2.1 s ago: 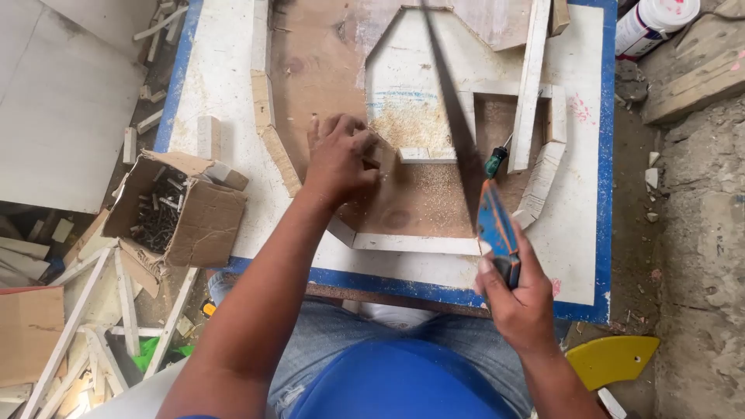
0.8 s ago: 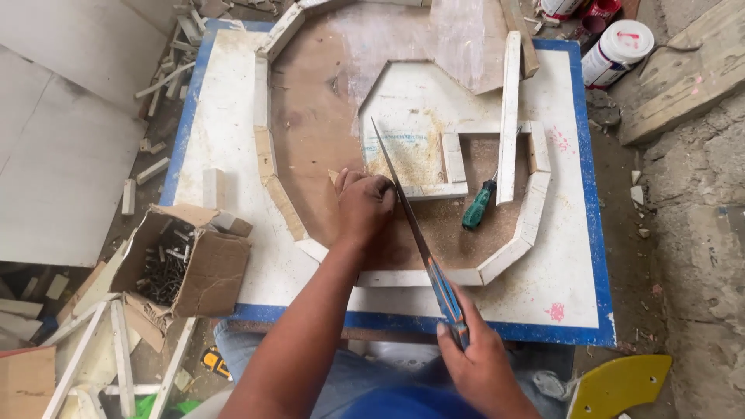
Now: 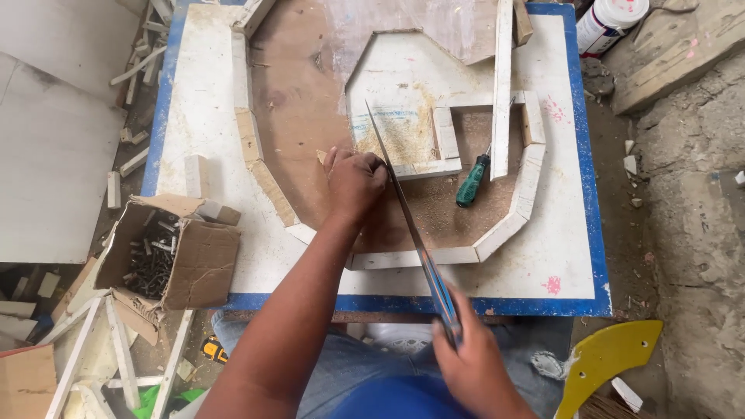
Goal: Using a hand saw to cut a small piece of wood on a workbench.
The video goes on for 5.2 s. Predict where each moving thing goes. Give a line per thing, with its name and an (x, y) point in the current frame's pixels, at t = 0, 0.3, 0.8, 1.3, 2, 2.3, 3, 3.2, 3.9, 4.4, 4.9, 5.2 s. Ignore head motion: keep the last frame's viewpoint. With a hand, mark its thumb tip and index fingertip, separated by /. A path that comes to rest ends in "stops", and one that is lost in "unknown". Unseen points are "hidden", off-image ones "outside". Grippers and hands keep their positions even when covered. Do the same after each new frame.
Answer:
hand saw with blue and orange handle: (412, 227) (399, 197) (400, 202) (411, 212) (430, 224) (455, 266) (418, 195) (462, 270) (452, 247) (469, 272) (465, 270) (449, 245)
small angle-cut wood piece: (348, 168) (349, 169) (344, 167) (345, 175) (367, 184) stops
G-shaped plywood frame with wooden edging: (325, 113) (325, 113) (325, 113) (326, 126) (336, 131) stops
left hand: (379, 170)/(382, 178) (378, 171)/(387, 174) (378, 168)/(373, 142) (393, 272)/(378, 257) (404, 190)/(397, 192) (407, 195)/(399, 197) (398, 200)/(401, 200) (404, 198)/(404, 200) stops
right hand: (436, 325)/(437, 282) (416, 278)/(417, 236) (422, 292)/(420, 253) (442, 296)/(442, 255) (460, 315)/(455, 273) (491, 371)/(487, 322) (452, 281)/(445, 241) (510, 373)/(508, 331) (502, 344)/(496, 300) (525, 374)/(521, 330) (519, 373)/(515, 329) (497, 349)/(493, 304)

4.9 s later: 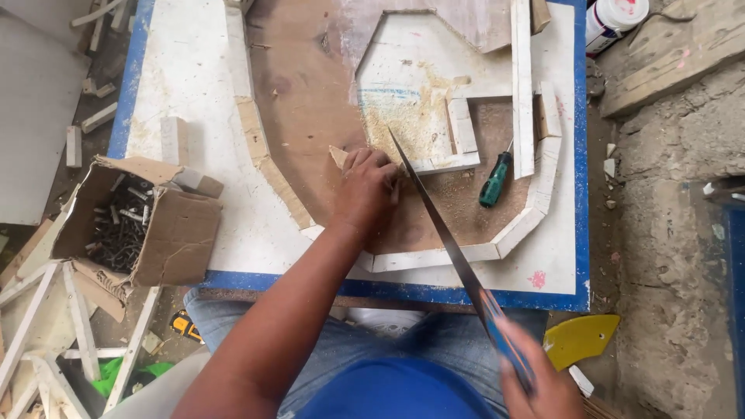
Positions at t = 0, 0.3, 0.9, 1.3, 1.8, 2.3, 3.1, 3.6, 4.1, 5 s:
hand saw with blue and orange handle: (456, 258) (444, 233) (474, 293) (432, 210) (430, 204) (436, 218) (480, 285) (485, 293) (486, 295) (451, 254)
right hand: (503, 363)/(501, 320) (484, 339)/(484, 294) (520, 398)/(519, 354) (469, 308)/(465, 268) (469, 299)/(463, 259) (476, 322)/(475, 283) (529, 386)/(536, 334) (534, 395)/(540, 348) (541, 406)/(550, 358) (488, 360)/(499, 309)

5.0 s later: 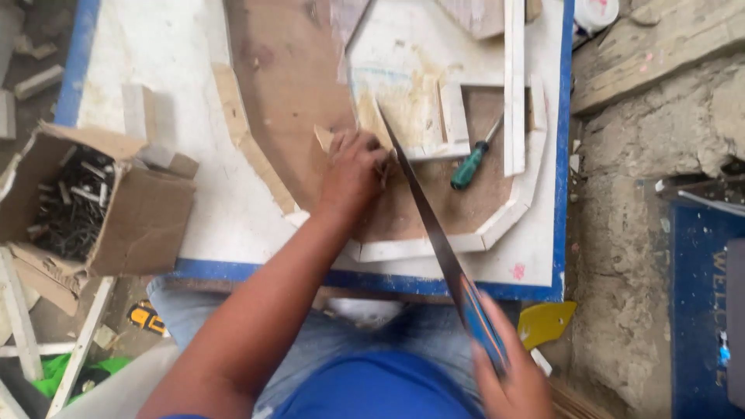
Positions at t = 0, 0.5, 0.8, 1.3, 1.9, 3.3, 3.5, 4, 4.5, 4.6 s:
hand saw with blue and orange handle: (440, 242) (435, 228) (433, 222) (445, 249) (433, 219) (441, 237) (456, 265) (461, 281) (472, 298) (462, 282)
right hand: (475, 347)/(486, 296) (473, 331)/(482, 283) (474, 319)/(483, 275) (486, 342)/(494, 295) (476, 324)/(483, 277) (482, 331)/(491, 285) (495, 367)/(506, 318) (498, 382)/(500, 331) (519, 351)/(505, 364) (501, 384)/(510, 335)

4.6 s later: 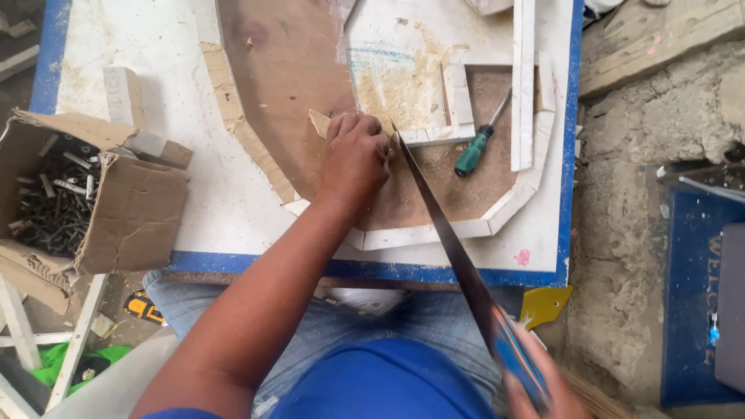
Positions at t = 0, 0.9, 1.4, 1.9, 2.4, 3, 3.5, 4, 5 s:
hand saw with blue and orange handle: (466, 271) (452, 254) (440, 226) (442, 238) (468, 287) (444, 236) (457, 272) (457, 273) (459, 299)
right hand: (506, 374)/(515, 324) (489, 356)/(499, 310) (476, 326)/(484, 281) (480, 346)/(491, 297) (506, 389)/(516, 346) (487, 345)/(487, 307) (497, 383)/(501, 335) (502, 383)/(500, 337) (498, 409)/(497, 363)

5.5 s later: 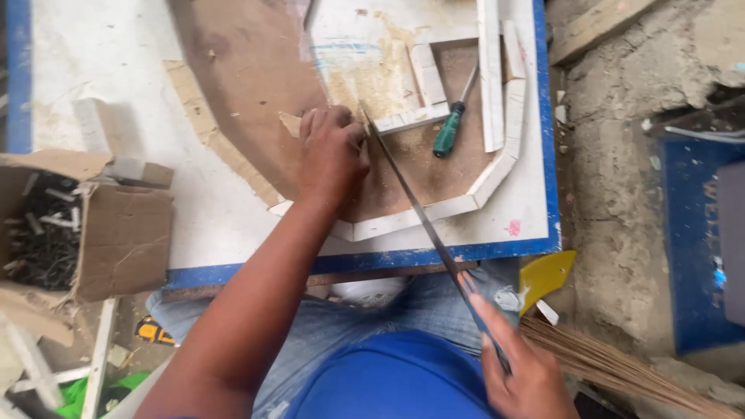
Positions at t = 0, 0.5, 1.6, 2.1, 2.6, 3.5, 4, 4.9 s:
hand saw with blue and orange handle: (436, 242) (434, 236) (435, 245) (441, 263) (443, 264) (497, 190) (465, 78) (452, 65)
small angle-cut wood piece: (322, 129) (320, 128) (315, 129) (317, 127) (311, 122) (314, 124) (313, 118) (304, 121)
left hand: (358, 142)/(361, 150) (355, 140)/(360, 145) (357, 137)/(356, 151) (358, 137)/(355, 150) (357, 131)/(356, 139) (364, 138)/(351, 120) (356, 132)/(357, 113) (343, 100)/(352, 121)
right hand: (488, 346)/(478, 300) (481, 334)/(477, 290) (488, 346)/(485, 305) (487, 364)/(483, 325) (498, 364)/(491, 326) (524, 313)/(552, 276) (479, 169)/(507, 129) (456, 165)/(480, 125)

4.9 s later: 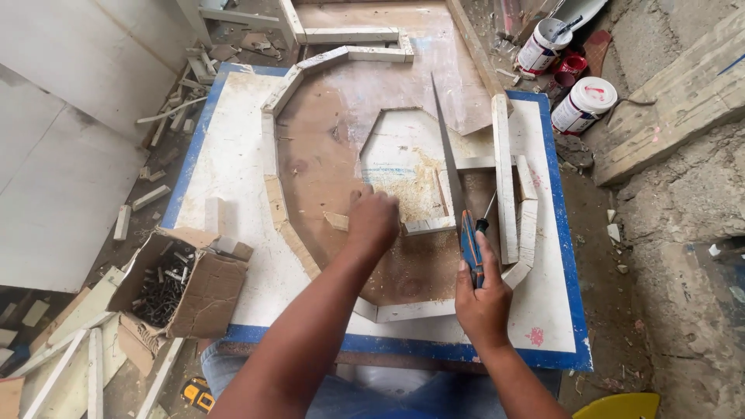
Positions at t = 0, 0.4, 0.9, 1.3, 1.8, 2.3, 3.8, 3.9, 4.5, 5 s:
small angle-cut wood piece: (352, 223) (357, 227) (379, 224) stops
left hand: (383, 211)/(388, 226) (336, 218)/(352, 202) (394, 234)/(400, 227) (402, 239)/(400, 231) (404, 234)/(405, 229) (404, 239)/(405, 228) (354, 204)/(349, 192) (350, 205)/(348, 191) (342, 206)/(341, 189) (383, 220)/(396, 219)

